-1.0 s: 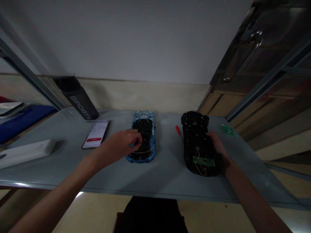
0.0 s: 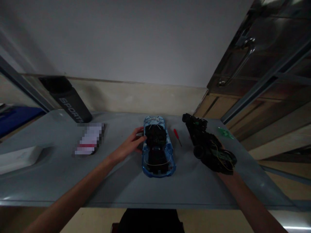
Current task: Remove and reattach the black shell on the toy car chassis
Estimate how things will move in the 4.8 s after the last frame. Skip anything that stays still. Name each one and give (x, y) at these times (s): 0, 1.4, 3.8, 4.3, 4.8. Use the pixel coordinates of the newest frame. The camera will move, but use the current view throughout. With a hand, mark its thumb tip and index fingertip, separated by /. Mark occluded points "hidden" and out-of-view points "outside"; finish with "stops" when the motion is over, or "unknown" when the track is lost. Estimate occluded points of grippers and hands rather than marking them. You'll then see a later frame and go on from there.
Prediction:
black toy car chassis: hidden (187, 137) hidden (145, 144) (157, 149)
blue toy car body shell: (157, 146) (160, 146) hidden (144, 149) hidden

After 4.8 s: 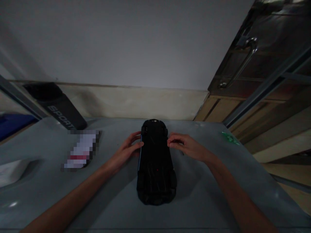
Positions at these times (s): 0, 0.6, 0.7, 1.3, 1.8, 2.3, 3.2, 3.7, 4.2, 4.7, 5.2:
right hand: (165, 145)/(167, 149) (165, 146)/(167, 150) (165, 146)/(167, 149) (164, 146)/(166, 147) (164, 147)/(165, 146) (165, 147)/(165, 145) (196, 149)/(198, 151) (196, 151)/(197, 153) (186, 139)/(189, 144) (171, 137)/(174, 142) (141, 147)/(145, 150)

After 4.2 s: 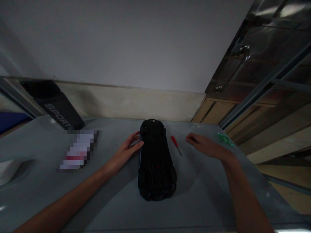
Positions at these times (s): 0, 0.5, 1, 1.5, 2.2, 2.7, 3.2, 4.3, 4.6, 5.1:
small red-handled screwdriver: (175, 144) (175, 144) (175, 144) (175, 143) (175, 141) (175, 132) (173, 134) (176, 138) stops
right hand: (184, 139)/(186, 144) (169, 137)/(172, 142) (140, 148)/(144, 150) (142, 142)/(143, 145) (171, 141)/(168, 139) (176, 130)/(176, 124) (173, 133)/(173, 127) (172, 135)/(167, 135) stops

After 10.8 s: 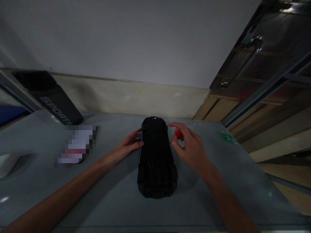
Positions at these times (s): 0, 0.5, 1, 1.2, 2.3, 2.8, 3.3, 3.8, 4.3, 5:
black toy car chassis: (156, 157) (156, 157) (156, 156) (156, 156) (155, 163) stops
small red-handled screwdriver: (177, 134) (180, 134) (180, 139) (179, 139) (138, 131) (137, 129) (137, 131) (137, 131) (138, 133) (137, 133)
left hand: (145, 142)/(145, 129) (145, 144)/(146, 129) (144, 149)/(148, 129) stops
right hand: (175, 135)/(167, 127) (175, 136)/(168, 127) (175, 131)/(173, 131) (175, 131)/(172, 130) (140, 129)/(140, 128) (138, 130)/(137, 129) (136, 133)/(134, 133) (137, 135)/(136, 135) (137, 133)/(137, 134) (137, 136)/(134, 136)

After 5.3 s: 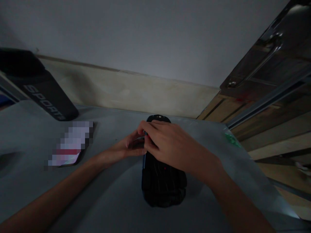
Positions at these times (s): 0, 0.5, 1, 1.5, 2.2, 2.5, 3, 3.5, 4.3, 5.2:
black toy car chassis: (163, 167) (163, 167) (163, 166) (163, 165) (162, 160) stops
small red-handled screwdriver: (147, 136) (147, 134) (148, 135) (149, 129) (181, 144) stops
left hand: (148, 151)/(152, 134) (148, 151)/(153, 133) (148, 151)/(153, 133) (147, 151)/(152, 130) (144, 151)/(150, 128) (139, 128)/(143, 125) (140, 132)/(144, 134) stops
right hand: (143, 137)/(141, 137) (143, 135)/(139, 137) (141, 135)/(141, 136) (141, 129)/(141, 128) (176, 139)/(174, 137) (177, 134)/(173, 135) stops

